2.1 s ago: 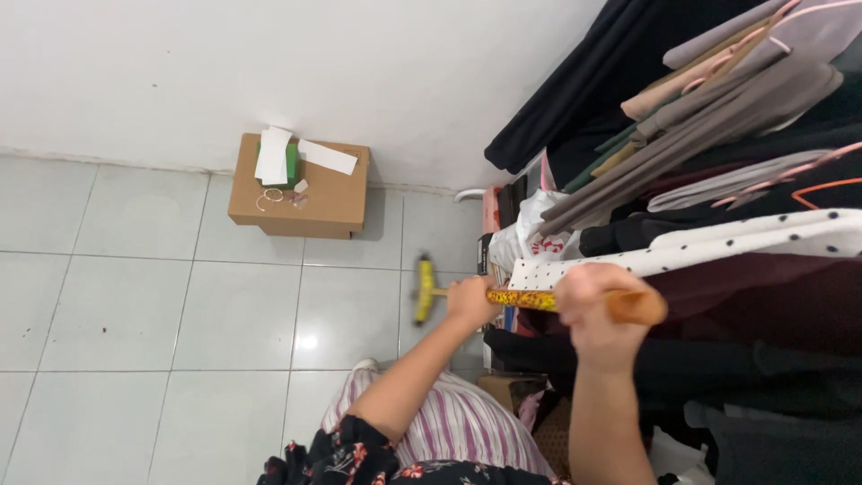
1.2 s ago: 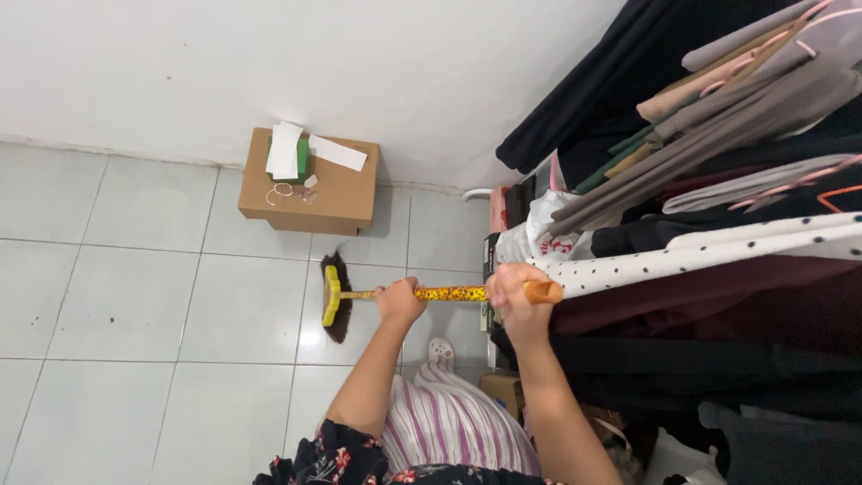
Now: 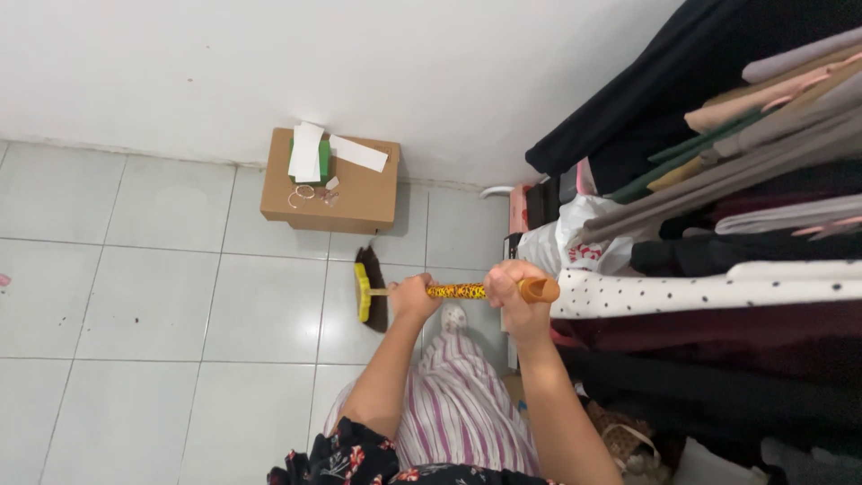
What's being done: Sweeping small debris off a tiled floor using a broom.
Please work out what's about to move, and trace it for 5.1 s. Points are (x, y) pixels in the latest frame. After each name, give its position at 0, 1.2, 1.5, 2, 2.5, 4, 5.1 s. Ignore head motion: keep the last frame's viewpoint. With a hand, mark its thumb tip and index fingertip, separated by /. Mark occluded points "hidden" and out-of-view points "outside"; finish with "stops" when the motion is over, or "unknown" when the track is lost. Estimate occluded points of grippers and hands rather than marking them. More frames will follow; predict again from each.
yellow broom with leopard-print handle: (440, 291) (491, 138) (489, 154) (437, 214) (458, 227) (440, 221) (425, 188)
left hand: (437, 298)/(434, 291) (475, 148)/(473, 162) (486, 166)/(480, 179) (435, 214)/(428, 225) (458, 227)/(453, 221) (443, 228)/(439, 216) (418, 201)/(413, 190)
right hand: (497, 273)/(507, 292) (521, 85)/(539, 96) (540, 99)/(564, 99) (489, 145)/(508, 163) (559, 130)/(565, 148) (432, 147)/(449, 156) (478, 83)/(496, 102)

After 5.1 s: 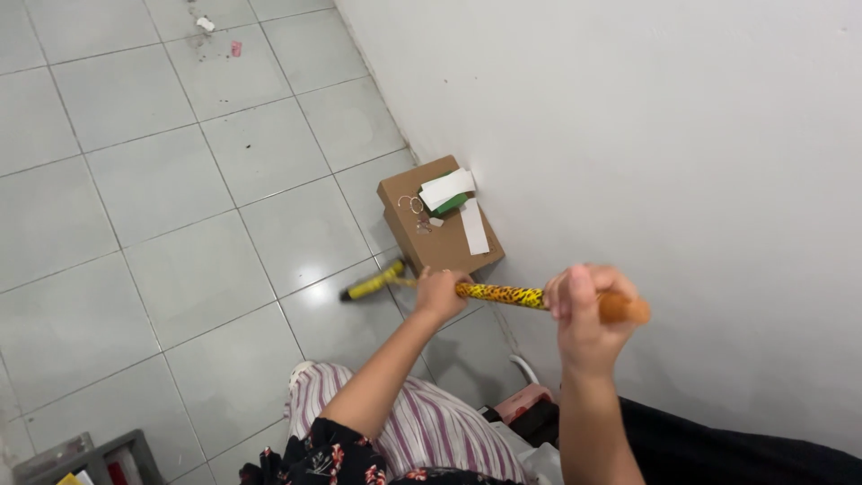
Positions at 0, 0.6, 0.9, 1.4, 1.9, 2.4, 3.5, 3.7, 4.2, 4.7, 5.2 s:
yellow broom with leopard-print handle: (473, 291) (452, 293) (440, 274) (475, 297) (421, 270) (440, 264) (401, 134) (377, 136) (330, 272) (360, 203) (331, 215)
left hand: (463, 296)/(470, 285) (449, 298)/(449, 285) (437, 281)/(437, 267) (471, 310)/(480, 303) (416, 282)/(424, 274) (444, 282)/(449, 274) (401, 153)/(402, 151) (388, 160)/(383, 153) (333, 285)/(329, 284) (362, 204)/(361, 203) (332, 215)/(342, 227)
right hand: (579, 271)/(577, 299) (507, 282)/(511, 302) (504, 283)/(506, 305) (549, 233)/(552, 252) (463, 248)/(466, 271) (520, 206)/(517, 237) (451, 40)/(456, 63) outside/(431, 7) (318, 177)/(349, 168) (367, 177)/(394, 154) (343, 123)/(378, 118)

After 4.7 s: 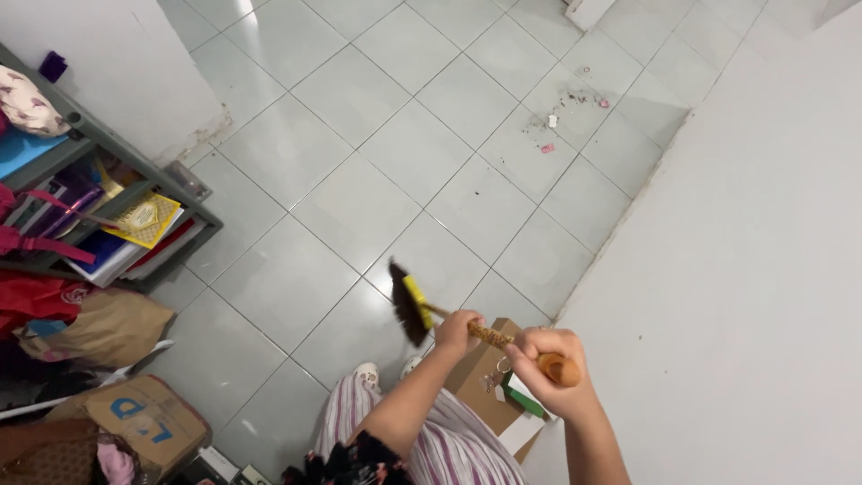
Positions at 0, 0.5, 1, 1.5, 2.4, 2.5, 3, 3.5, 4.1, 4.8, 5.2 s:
yellow broom with leopard-print handle: (482, 333) (460, 325) (445, 304) (527, 244) (601, 204) (628, 197) (626, 214) (703, 261) (673, 265) (737, 267) (697, 243)
left hand: (481, 324)/(481, 323) (459, 311)/(452, 324) (442, 303)/(435, 310) (522, 248)/(512, 259) (582, 223)/(568, 231) (603, 229)/(588, 234) (584, 264)/(581, 257) (664, 308)/(639, 305) (633, 288)/(622, 287) (681, 309)/(666, 305) (648, 276)/(642, 274)
right hand: (512, 348)/(547, 365) (553, 332)/(576, 358) (510, 299)/(534, 326) (564, 241)/(593, 256) (699, 190)/(701, 206) (789, 166)/(781, 186) (732, 163)/(733, 188) outside (786, 259)/(772, 283) outside (813, 202)/(802, 219)

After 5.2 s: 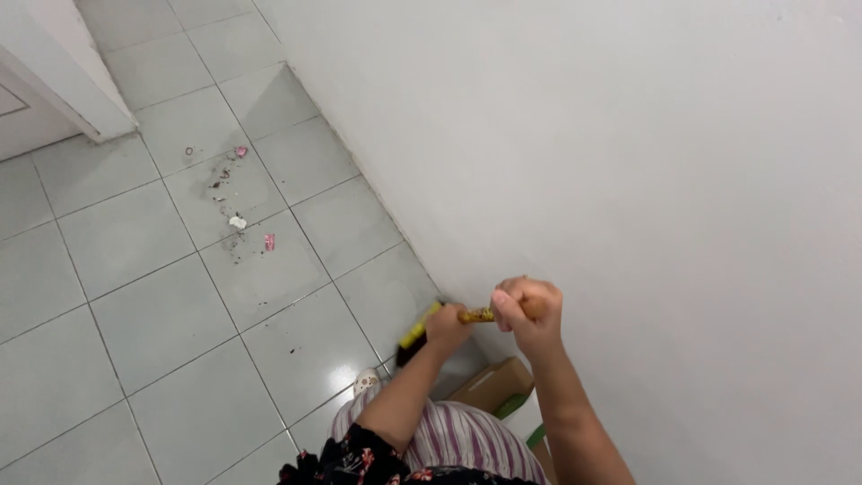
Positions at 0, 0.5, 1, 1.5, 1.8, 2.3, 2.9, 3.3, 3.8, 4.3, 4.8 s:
yellow broom with leopard-print handle: (471, 317) (478, 309) (505, 329) (464, 307) (469, 297) (520, 331) (473, 309) (490, 309) (474, 304) (412, 242) (360, 150)
left hand: (473, 320)/(468, 319) (477, 297)/(466, 308) (513, 340)/(507, 342) (455, 317)/(458, 308) (461, 297)/(456, 298) (521, 349)/(515, 348) (465, 316)/(465, 311) (484, 316)/(479, 315) (482, 322)/(479, 322) (426, 257)/(420, 259) (388, 174)/(379, 177)
right hand: (499, 289)/(514, 317) (549, 318)/(558, 349) (520, 271)/(534, 300) (506, 299)/(519, 327) (533, 307)/(539, 336) (547, 267)/(557, 298) (522, 308)/(535, 336) (585, 316)/(585, 350) (475, 246)/(491, 274) (424, 205)/(434, 227) (340, 39)/(355, 59)

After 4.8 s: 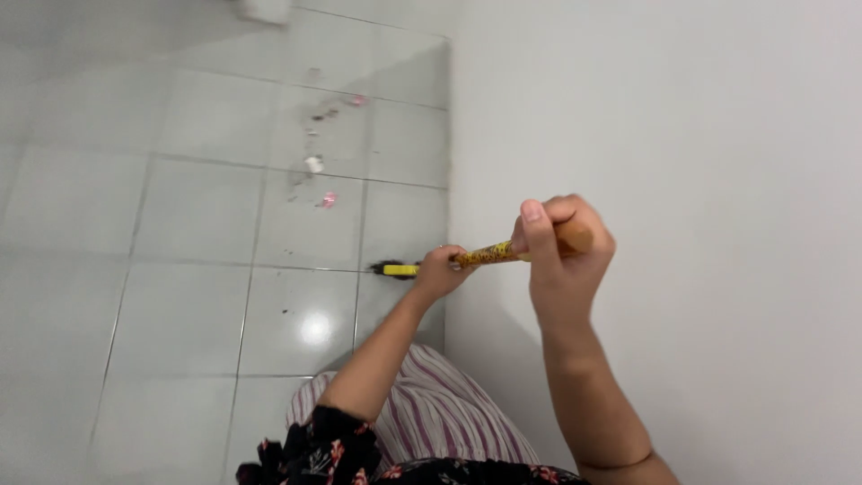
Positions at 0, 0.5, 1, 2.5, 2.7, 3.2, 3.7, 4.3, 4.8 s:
yellow broom with leopard-print handle: (469, 259) (337, 347) (330, 386) (360, 320) (368, 295) (351, 322) (357, 340) (368, 306) (329, 347)
left hand: (477, 264)/(467, 260) (353, 313)/(348, 323) (344, 364)/(335, 352) (368, 303)/(365, 295) (381, 272)/(373, 265) (358, 300)/(345, 293) (361, 328)/(355, 316) (383, 279)/(367, 267) (334, 338)/(328, 326)
right hand: (537, 200)/(538, 234) (379, 287)/(398, 291) (326, 400)/(358, 383) (371, 344)/(403, 333) (378, 337)/(410, 322) (389, 270)/(419, 263) (361, 342)/(393, 333) (377, 365)/(410, 353) (347, 284)/(381, 287)

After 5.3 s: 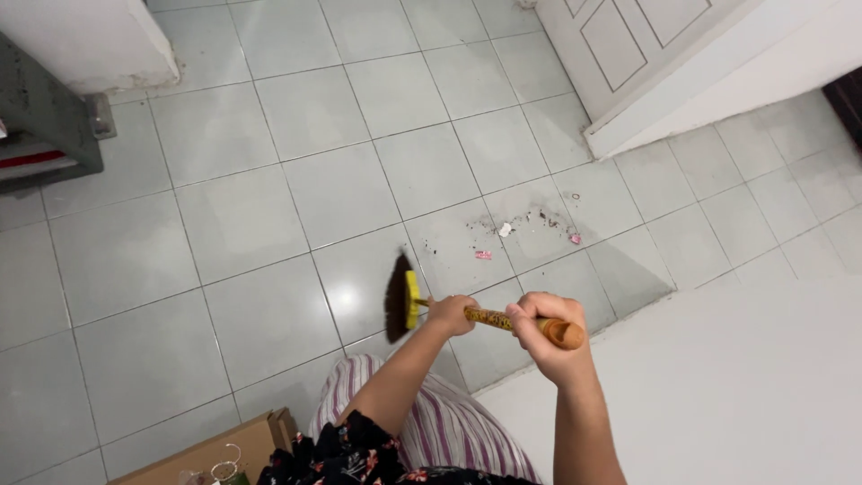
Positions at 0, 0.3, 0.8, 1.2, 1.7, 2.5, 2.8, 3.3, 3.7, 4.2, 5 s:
yellow broom with leopard-print handle: (477, 314) (499, 304) (436, 298) (487, 310) (518, 247) (460, 200) (506, 181) (506, 151) (538, 172) (592, 143) (564, 159)
left hand: (470, 321)/(477, 314) (494, 311)/(499, 302) (414, 306)/(423, 299) (479, 315)/(486, 306) (505, 266)/(516, 250) (455, 237)/(465, 233) (504, 219)/(510, 219) (476, 189)/(481, 191) (516, 210)/(522, 210) (573, 191)/(576, 192) (546, 200)/(546, 204)
right hand: (510, 310)/(527, 336) (535, 304)/(553, 330) (523, 285)/(538, 314) (519, 315)/(546, 339) (629, 224)/(635, 256) (473, 157)/(493, 174) (514, 136)/(524, 148) (616, 102)/(620, 123) (585, 123)/(602, 136) (657, 84)/(664, 96) (618, 99)/(624, 110)

